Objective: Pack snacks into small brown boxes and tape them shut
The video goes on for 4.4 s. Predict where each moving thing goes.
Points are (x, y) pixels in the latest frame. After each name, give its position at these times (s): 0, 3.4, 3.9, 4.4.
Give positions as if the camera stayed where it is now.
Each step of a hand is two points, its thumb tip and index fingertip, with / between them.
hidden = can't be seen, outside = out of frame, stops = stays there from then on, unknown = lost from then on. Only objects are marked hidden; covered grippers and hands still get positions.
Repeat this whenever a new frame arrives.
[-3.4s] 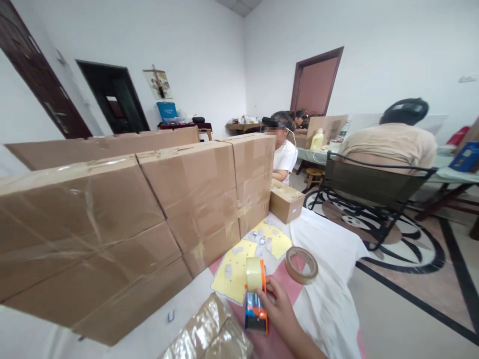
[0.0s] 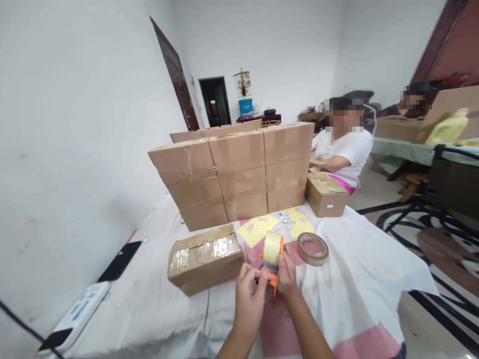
orange and blue tape dispenser: (272, 259) hidden (280, 266) (281, 268)
left hand: (265, 271)/(267, 283) (270, 290)/(267, 307) (263, 292)/(254, 306) (264, 293)/(253, 306)

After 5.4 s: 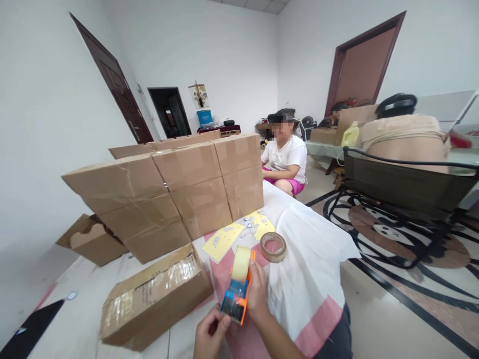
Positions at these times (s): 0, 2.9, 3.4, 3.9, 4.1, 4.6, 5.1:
orange and blue tape dispenser: (239, 285) (228, 308) (222, 294) (214, 289) (212, 288) (224, 272) (194, 269)
left hand: (228, 317)/(226, 332) (223, 339)/(218, 351) (223, 320)/(214, 331) (214, 308)/(211, 322) (214, 318)/(213, 333) (189, 323)/(196, 323) (170, 325)/(181, 313)
right hand: (252, 262)/(245, 262) (249, 269)/(245, 274) (250, 262)/(245, 270) unknown

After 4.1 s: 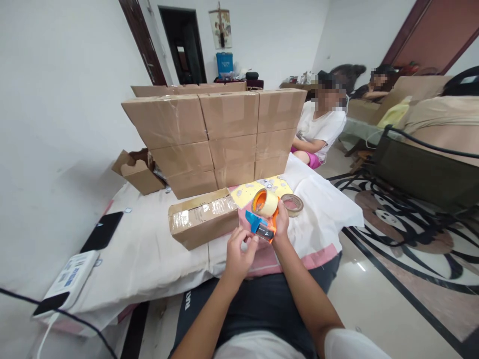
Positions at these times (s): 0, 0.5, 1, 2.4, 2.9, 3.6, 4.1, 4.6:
orange and blue tape dispenser: (263, 215) (270, 208) (254, 200) (257, 197) stops
left hand: (256, 236)/(255, 245) (237, 237)/(239, 238) (223, 235)/(227, 231) (203, 225)/(202, 213) (206, 226)/(207, 215) (205, 225)/(204, 209) (208, 223)/(208, 210) (212, 226)/(209, 215)
right hand: (280, 198)/(271, 203) (281, 192)/(274, 194) (257, 196)/(259, 198) (204, 200)/(205, 202) (203, 195)/(203, 198) (206, 207)/(206, 206) (207, 209)/(208, 208) (208, 210)/(210, 204)

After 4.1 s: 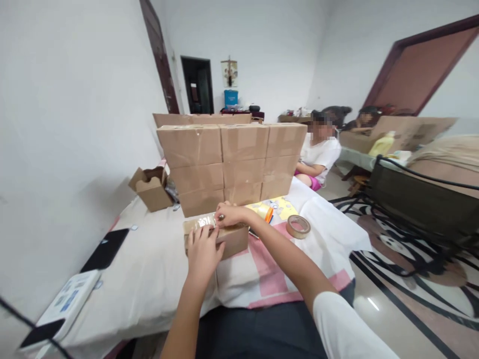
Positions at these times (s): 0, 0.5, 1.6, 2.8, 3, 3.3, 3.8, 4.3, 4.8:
small brown box with shiny taped lid: (217, 236) (217, 238) (219, 238) (223, 240) (223, 239) (223, 239) (223, 239) (222, 234) (256, 214)
left hand: (220, 241)/(220, 228) (224, 245)/(221, 233) (223, 237)/(223, 228) (216, 220)/(220, 214) (217, 219)/(221, 217) (222, 222)/(222, 222) (223, 225)/(223, 224) (225, 240)/(229, 228) (224, 240)/(234, 234)
right hand: (219, 227)/(219, 226) (219, 227)/(221, 221) (219, 223)/(223, 215) (230, 220)/(231, 220) (230, 220)/(231, 220) (230, 219)/(230, 218) (231, 218)/(231, 217) (236, 237)/(236, 205) (276, 230)/(284, 210)

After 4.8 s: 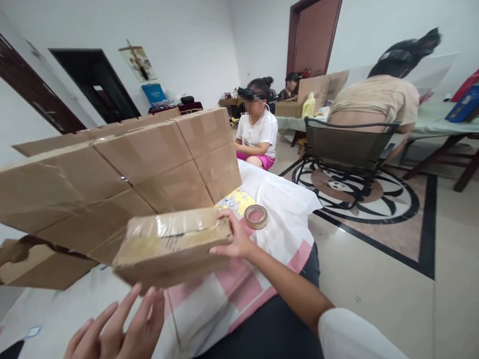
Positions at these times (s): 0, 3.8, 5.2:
small brown box with shiny taped lid: (176, 247) (246, 167) (246, 167)
small brown box with snacks inside: (41, 267) (152, 298) (169, 273)
left hand: (156, 295)/(156, 288) (86, 294)/(116, 296) (155, 301)/(163, 282)
right hand: (209, 254)/(218, 220) (193, 248)/(182, 241) (214, 221)/(219, 219)

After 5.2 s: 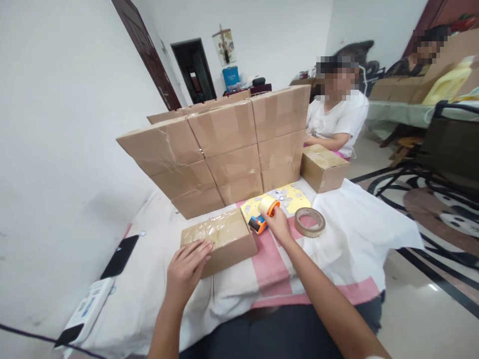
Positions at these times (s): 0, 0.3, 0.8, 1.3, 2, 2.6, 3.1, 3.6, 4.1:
orange and blue tape dispenser: (264, 214) (273, 208) (281, 220) (277, 222) (274, 226) (274, 226) stops
left hand: (205, 256)/(213, 246) (210, 247)/(211, 240) (272, 233)/(278, 245) (272, 244)/(273, 248) (265, 246)/(252, 251) (263, 249)/(253, 250) (257, 247)/(251, 249) (261, 252)/(250, 247) (266, 254)/(251, 246)
right hand: (263, 210)/(267, 210) (270, 207)/(271, 208) (286, 228)/(272, 226) (283, 223)/(273, 229) (286, 214)/(275, 220) (289, 212)/(279, 216) stops

